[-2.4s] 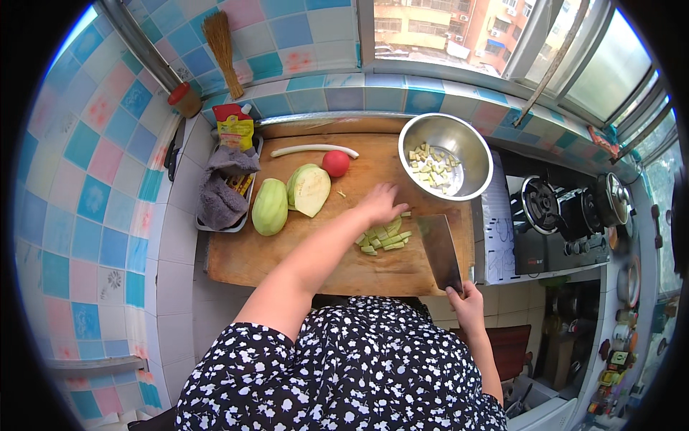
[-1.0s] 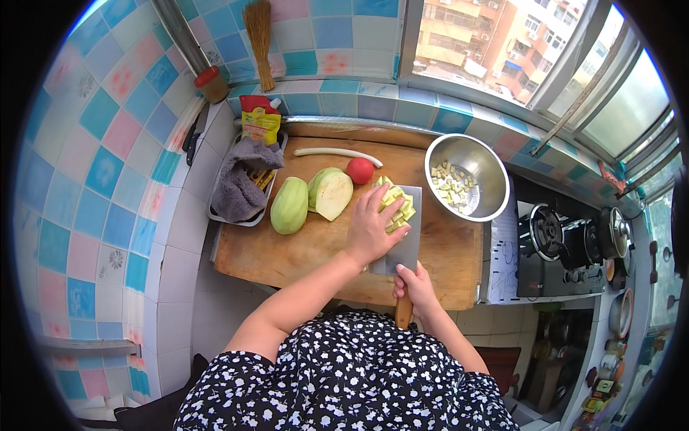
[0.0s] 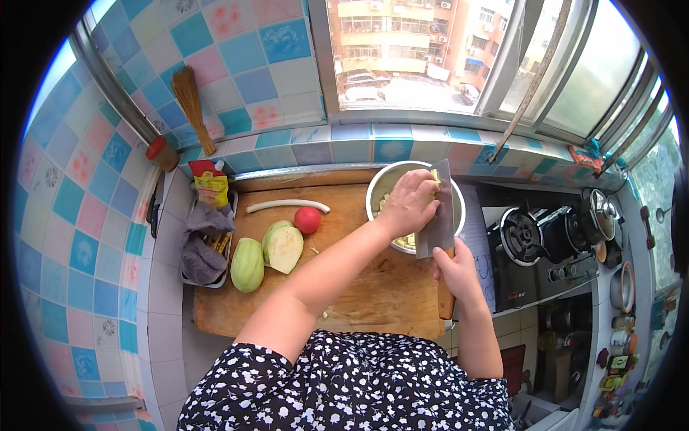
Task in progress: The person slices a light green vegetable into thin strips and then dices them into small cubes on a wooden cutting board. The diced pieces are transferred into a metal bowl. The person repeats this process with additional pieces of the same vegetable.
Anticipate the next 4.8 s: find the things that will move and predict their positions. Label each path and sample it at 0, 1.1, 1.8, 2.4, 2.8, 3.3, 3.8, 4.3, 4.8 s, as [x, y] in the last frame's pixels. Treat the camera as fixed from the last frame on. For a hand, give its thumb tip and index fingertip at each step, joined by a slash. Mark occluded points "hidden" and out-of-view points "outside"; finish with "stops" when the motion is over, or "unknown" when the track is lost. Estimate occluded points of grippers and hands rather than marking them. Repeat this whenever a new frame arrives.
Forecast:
steel cleaver with wooden handle: [439, 224] [400, 273] [383, 289] [388, 283] [388, 271] stops
pile of diced green vegetable: [422, 203] [404, 216] stops
handful of diced green vegetable bits: hidden [323, 306] hidden hidden hidden [367, 204] [400, 192] hidden hidden
left hand: [434, 204]/[435, 187] [344, 284]/[345, 265] [336, 300]/[336, 289] [330, 290]/[321, 288] [326, 282]/[317, 281] [361, 179]/[369, 191] [398, 177]/[404, 181] [344, 195]/[347, 199] [324, 256]/[334, 243]
right hand: [435, 249]/[434, 243] [416, 305]/[413, 293] [396, 315]/[397, 309] [411, 313]/[408, 297] [408, 300]/[406, 281] [407, 296]/[407, 284] stops

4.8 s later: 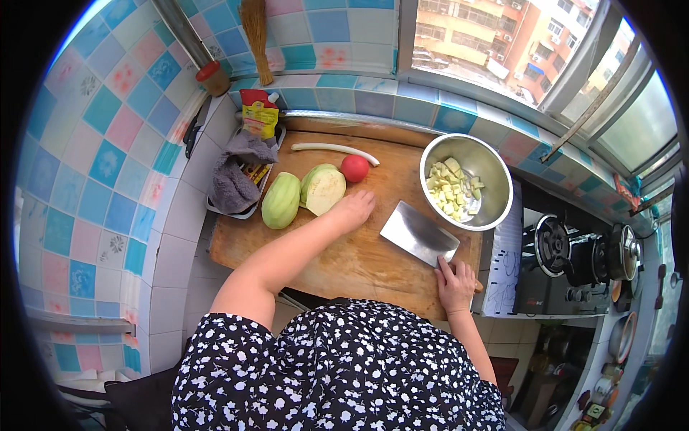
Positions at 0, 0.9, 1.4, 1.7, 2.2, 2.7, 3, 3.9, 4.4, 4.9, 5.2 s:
tiny pale vegetable sliver: [346, 209] [327, 225] [327, 225] [324, 225] [320, 226] [323, 221] [318, 221] hidden hidden hidden hidden
left hand: [362, 211]/[374, 200] [331, 251]/[337, 238] [323, 249]/[330, 239] [316, 249]/[327, 239] [321, 241]/[322, 236] [320, 234]/[320, 228] [315, 231]/[315, 224] [448, 176]/[450, 169] [367, 161]/[371, 158] [330, 190]/[313, 164] [330, 190]/[324, 172]

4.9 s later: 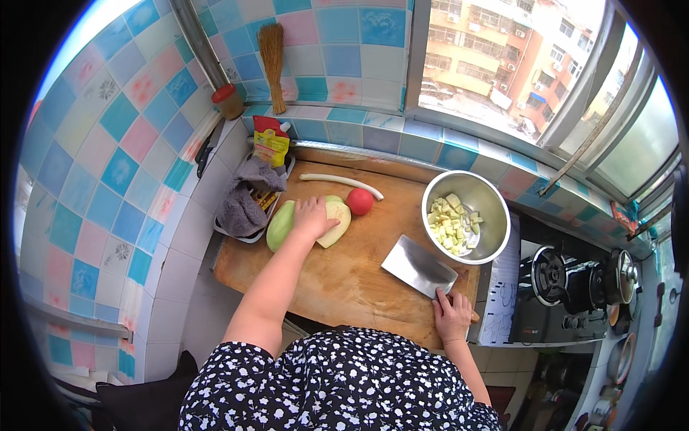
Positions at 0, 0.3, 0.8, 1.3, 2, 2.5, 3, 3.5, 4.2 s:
pale oval vegetable slice: [335, 221] [337, 221] [374, 279] [372, 282] [372, 282] [372, 282] [372, 282] [372, 282] hidden
pale oval vegetable slice: hidden hidden hidden hidden hidden [342, 253] [350, 245] [352, 247] [379, 288]
light green peeled vegetable piece: [320, 210] [320, 210] [320, 210] [328, 210] [328, 211] [348, 225] [328, 215] stops
left hand: [335, 220]/[320, 194] [335, 220]/[330, 203] [371, 294]/[375, 283] [337, 217]/[325, 192] [335, 220]/[321, 191] [347, 243]/[342, 211] [349, 254]/[343, 219] [349, 264]/[344, 226] [380, 285]/[390, 272]

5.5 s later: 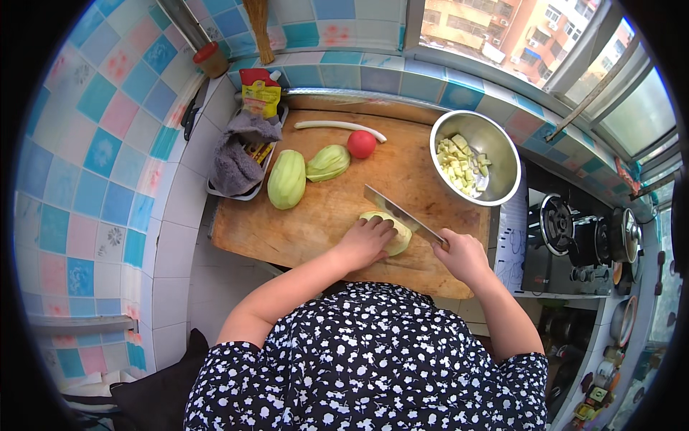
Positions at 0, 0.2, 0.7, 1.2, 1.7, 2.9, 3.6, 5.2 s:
steel cleaver with wooden handle: [407, 217] [402, 221] [397, 223] [395, 228] [394, 225] [392, 227] [387, 231] [382, 228]
left hand: [386, 255]/[394, 233] [385, 255]/[393, 232] [385, 259]/[392, 234] [384, 257]/[391, 234] [384, 257]/[385, 234] [385, 256]/[385, 235] [383, 258]/[385, 240] [372, 253]/[380, 242]
right hand: [435, 246]/[441, 244] [434, 245]/[439, 243] [434, 244]/[438, 242] [428, 246]/[431, 243] [429, 245]/[434, 244] [426, 248]/[431, 247] [415, 252]/[419, 248] [413, 251]/[417, 250]

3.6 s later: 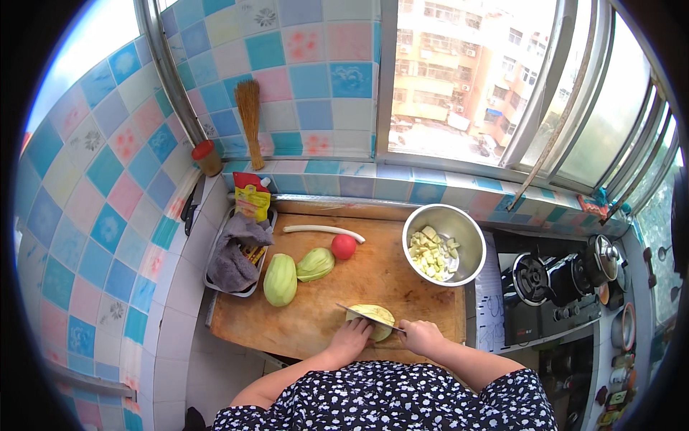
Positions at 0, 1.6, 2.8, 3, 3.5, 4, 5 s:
steel cleaver with wooden handle: [372, 319] [367, 318] [368, 322] [372, 324] [365, 325] [388, 308] [400, 295]
pale oval vegetable slice: [372, 321] [373, 319] [372, 318] [373, 319] [372, 320] [374, 323] [379, 298]
left hand: [371, 342]/[371, 326] [360, 339]/[367, 329] [356, 339]/[362, 333] [355, 340]/[362, 335] [354, 339]/[361, 335] [360, 339]/[373, 310] [382, 314]/[368, 283]
right hand: [399, 333]/[403, 330] [397, 333]/[401, 331] [396, 341]/[403, 341] [398, 344]/[403, 344] [391, 344]/[394, 341] [409, 337]/[414, 338] [419, 322]/[427, 323]

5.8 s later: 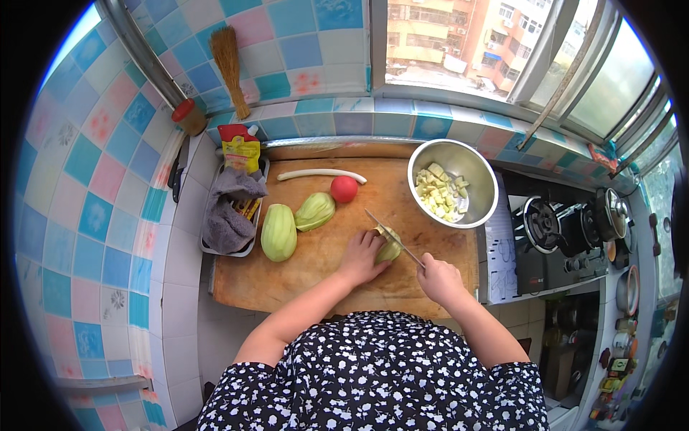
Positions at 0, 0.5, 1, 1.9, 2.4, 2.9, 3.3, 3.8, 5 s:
left hand: [388, 261]/[382, 239] [388, 262]/[386, 242] [387, 264]/[386, 245] [389, 265]/[387, 252] [389, 265]/[386, 254] [389, 265]/[386, 254] [384, 267]/[383, 253] [383, 268]/[380, 256] [378, 268]/[376, 256]
right hand: [420, 268]/[427, 268] [419, 269]/[425, 269] [416, 267]/[421, 266] [416, 268]/[423, 270] [415, 269]/[422, 270] [407, 270]/[414, 270] [412, 268]/[420, 270] [408, 270]/[416, 272] [408, 274]/[415, 275]

